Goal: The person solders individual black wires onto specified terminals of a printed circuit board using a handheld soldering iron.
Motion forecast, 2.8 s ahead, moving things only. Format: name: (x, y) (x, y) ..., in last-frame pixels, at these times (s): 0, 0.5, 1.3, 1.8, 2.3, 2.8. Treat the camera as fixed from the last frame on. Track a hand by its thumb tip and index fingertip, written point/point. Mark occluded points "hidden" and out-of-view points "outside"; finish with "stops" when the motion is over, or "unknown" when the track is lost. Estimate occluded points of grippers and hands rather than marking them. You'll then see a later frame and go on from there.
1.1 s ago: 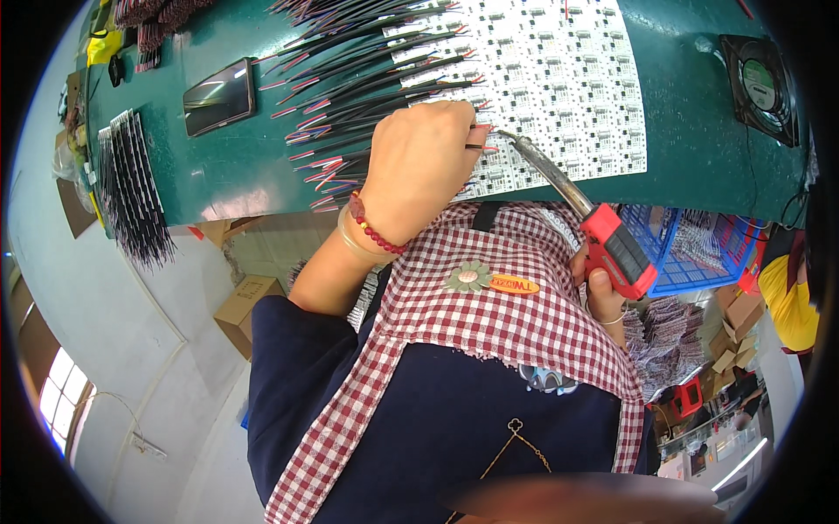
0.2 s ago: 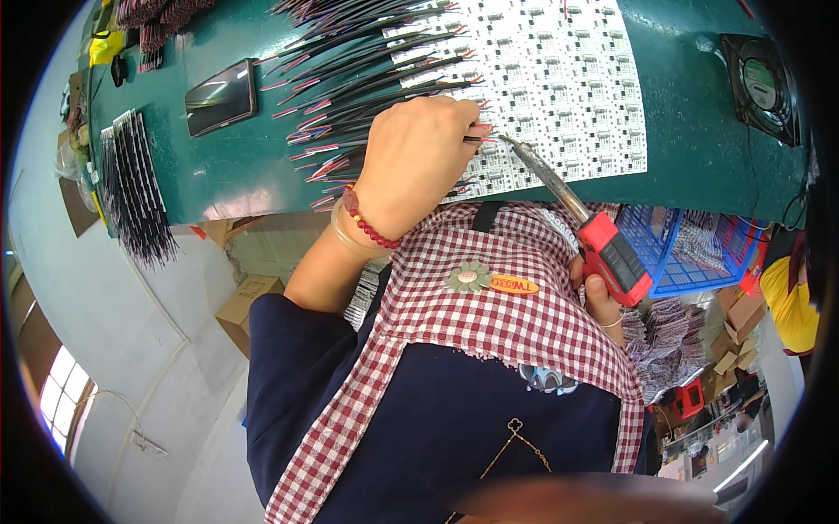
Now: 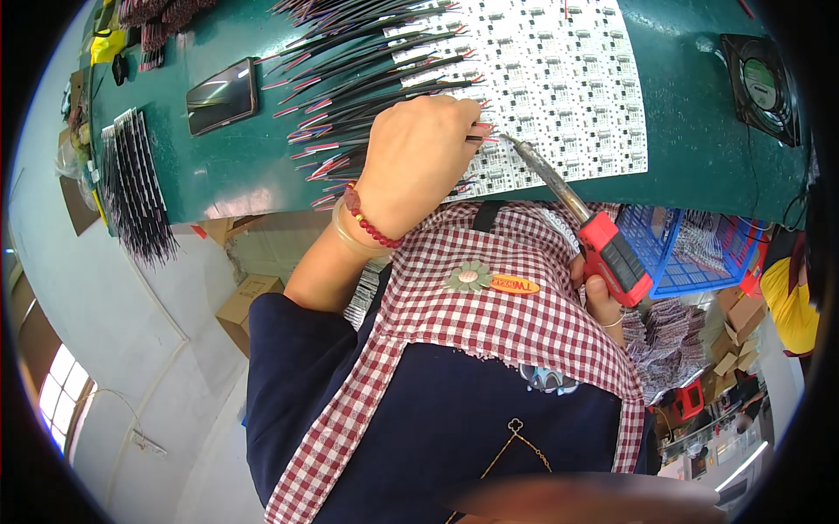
red and black soldering iron: (594, 231) (602, 230) (612, 239) (599, 236) stops
black wire with red and white leads: (472, 139) (470, 138) (474, 153) (473, 157) (473, 157) (479, 150)
left hand: (484, 134)/(463, 129) (473, 133)/(456, 127) (479, 158)/(467, 154) (479, 159)/(464, 155) (479, 159)/(465, 154) (479, 156)/(469, 146)
right hand: (583, 280)/(577, 262) (591, 283)/(583, 253) (609, 291)/(594, 239) (590, 284)/(581, 264) (597, 289)/(587, 239) (598, 291)/(586, 249)

